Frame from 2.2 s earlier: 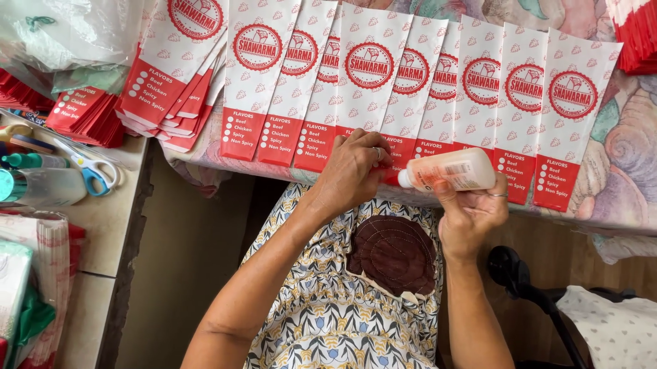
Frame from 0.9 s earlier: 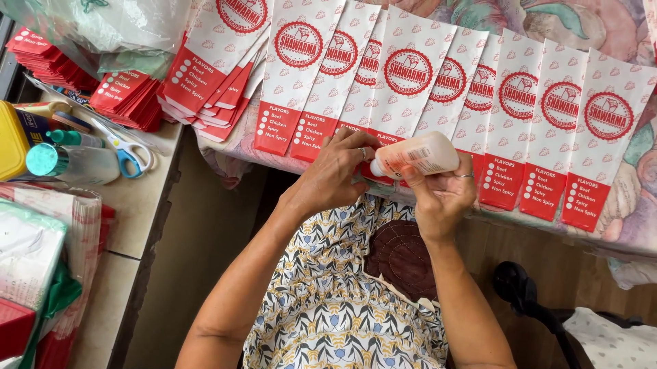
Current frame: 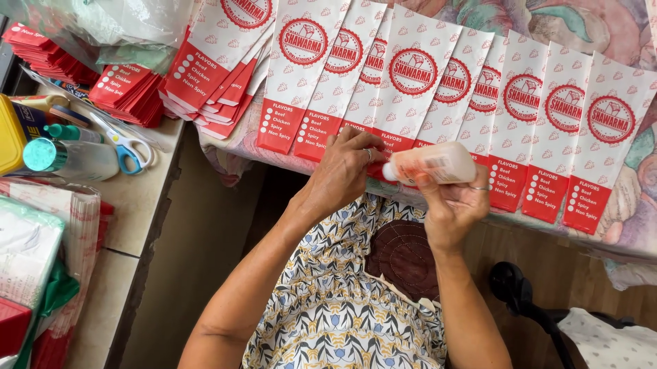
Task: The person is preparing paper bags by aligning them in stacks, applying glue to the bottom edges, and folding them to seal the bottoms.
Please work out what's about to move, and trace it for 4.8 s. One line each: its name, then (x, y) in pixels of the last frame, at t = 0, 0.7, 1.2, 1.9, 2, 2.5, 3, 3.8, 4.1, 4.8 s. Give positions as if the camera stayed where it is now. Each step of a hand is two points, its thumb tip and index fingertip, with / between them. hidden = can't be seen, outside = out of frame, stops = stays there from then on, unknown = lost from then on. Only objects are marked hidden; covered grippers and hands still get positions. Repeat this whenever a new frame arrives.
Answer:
glue bottle with red nozzle: (431, 165) (430, 160) (395, 151) (387, 148) (398, 152) (409, 144) (344, 129) (344, 134) (387, 146) (314, 120)
left hand: (368, 161)/(384, 165) (344, 172)/(344, 159) (337, 180)/(343, 156) (328, 154)/(342, 154) (329, 153)/(342, 154) (304, 152)/(300, 145) (295, 169)/(297, 147) (284, 151)/(298, 148) (284, 146)/(298, 144) (262, 153)/(266, 132)
right hand: (421, 175)/(452, 163) (422, 171)/(456, 158) (390, 162)/(413, 148) (374, 157)/(403, 142) (388, 163)/(415, 150) (400, 153)/(429, 140) (332, 141)/(357, 125) (328, 145)/(355, 131) (379, 156)/(404, 143) (299, 130)/(323, 113)

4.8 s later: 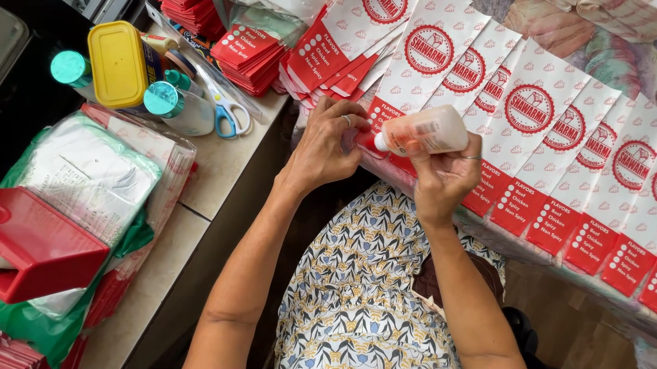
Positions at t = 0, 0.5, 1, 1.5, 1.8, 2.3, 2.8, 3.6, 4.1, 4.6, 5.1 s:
glue bottle with red nozzle: (422, 133) (452, 146) (411, 129) (512, 185) outside outside stops
red and white shawarma bag: (652, 287) (652, 287) (652, 287) (652, 287) (652, 287) (652, 287) outside outside outside outside outside
left hand: (357, 152)/(367, 132) (360, 147)/(366, 132) (354, 137)/(367, 131) (348, 152)/(361, 147) (367, 128)/(384, 121) (642, 288)/outside (655, 308)/outside (640, 293)/(637, 290) (634, 286)/(648, 281) (637, 288)/(649, 274) (646, 295)/(648, 275)
right hand: (410, 141)/(443, 131) (442, 154)/(476, 149) (397, 138)/(429, 131) (546, 197)/(551, 191) outside outside outside outside outside outside outside

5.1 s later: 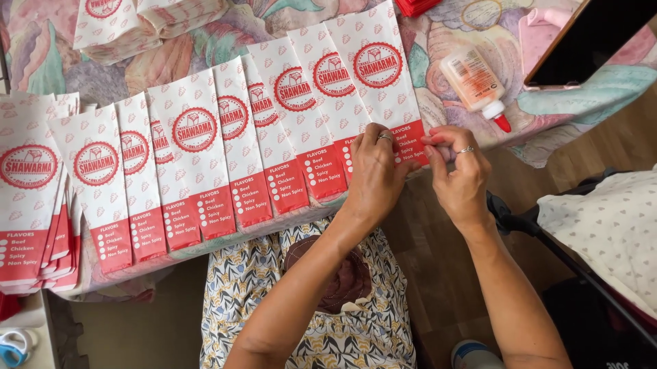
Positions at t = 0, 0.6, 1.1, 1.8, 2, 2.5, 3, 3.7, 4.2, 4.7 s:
left hand: (413, 165)/(397, 151) (393, 166)/(399, 154) (360, 187)/(356, 173) (358, 178)/(354, 180) (359, 180)/(355, 181) (353, 175)/(352, 171) (357, 175)/(354, 167) (358, 178)/(357, 171) (321, 199)/(316, 181) (322, 202)/(319, 202)
right hand: (427, 141)/(433, 140) (427, 139)/(433, 137) (371, 179)/(368, 167) (373, 170)/(379, 172) (375, 168)/(384, 171) (372, 160)/(374, 159) (362, 165)/(376, 158) (357, 169)/(372, 159) (337, 188)/(330, 176) (337, 196)/(336, 191)

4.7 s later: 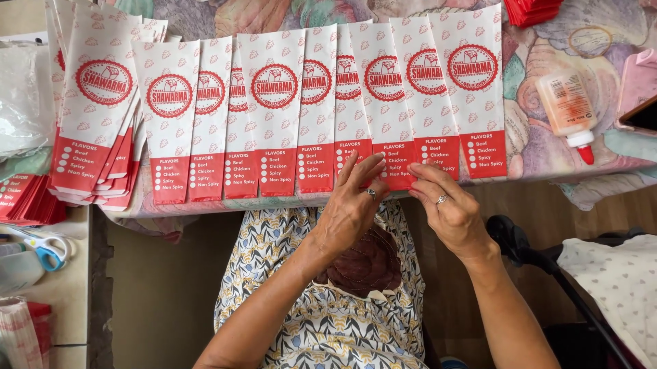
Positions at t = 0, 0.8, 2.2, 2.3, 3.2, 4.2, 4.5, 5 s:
left hand: (390, 191)/(385, 190) (385, 182)/(383, 176) (343, 195)/(344, 181) (348, 196)/(347, 182) (350, 188)/(345, 191) (346, 187)/(345, 175) (353, 182)/(347, 176) (318, 203)/(329, 194)
right hand: (408, 188)/(408, 183) (399, 170)/(412, 163) (361, 192)/(357, 176) (362, 193)/(358, 178) (368, 181)/(375, 185) (351, 177)/(364, 170) (365, 175)/(365, 172) (355, 183)/(345, 171)

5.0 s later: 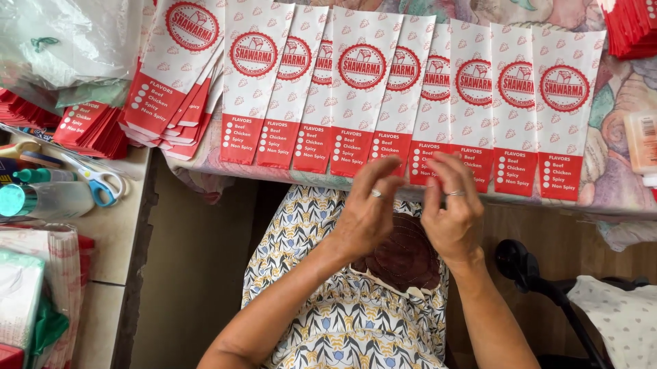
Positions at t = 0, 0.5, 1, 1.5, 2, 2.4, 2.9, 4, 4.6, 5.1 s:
left hand: (386, 187)/(404, 180) (379, 189)/(378, 183) (381, 178)/(373, 180) (373, 180)/(372, 171) (375, 172)/(376, 166) (359, 180)/(381, 171) (341, 186)/(341, 173) (348, 173)/(339, 172) (335, 166)/(341, 156) (337, 171)/(339, 157)
right hand: (432, 175)/(428, 161) (400, 189)/(401, 182) (399, 178)/(407, 182) (403, 172)/(409, 173) (402, 169)/(406, 171) (405, 172)/(401, 172) (357, 188)/(357, 172) (364, 178)/(371, 182) (366, 174)/(369, 170) (349, 173)/(363, 166)

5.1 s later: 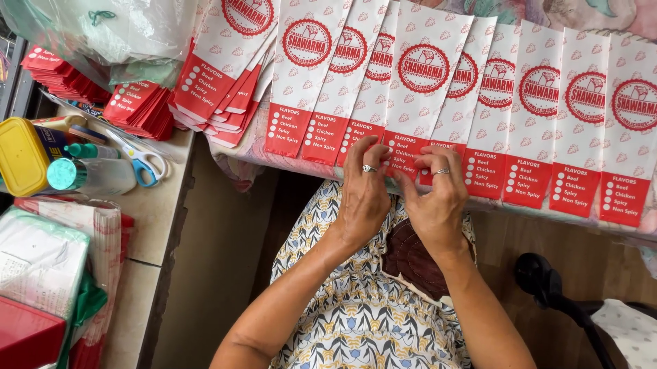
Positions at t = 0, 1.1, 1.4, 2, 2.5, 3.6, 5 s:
left hand: (382, 166)/(387, 152) (352, 176)/(355, 173) (349, 170)/(354, 169) (356, 166)/(349, 162) (362, 163)/(350, 150) (342, 161)/(345, 150) (318, 163)/(312, 161)
right hand: (397, 169)/(414, 163) (373, 182)/(376, 176) (375, 177)/(377, 175) (376, 166)/(380, 161) (376, 169)/(377, 163) (370, 170)/(374, 161) (336, 166)/(340, 167)

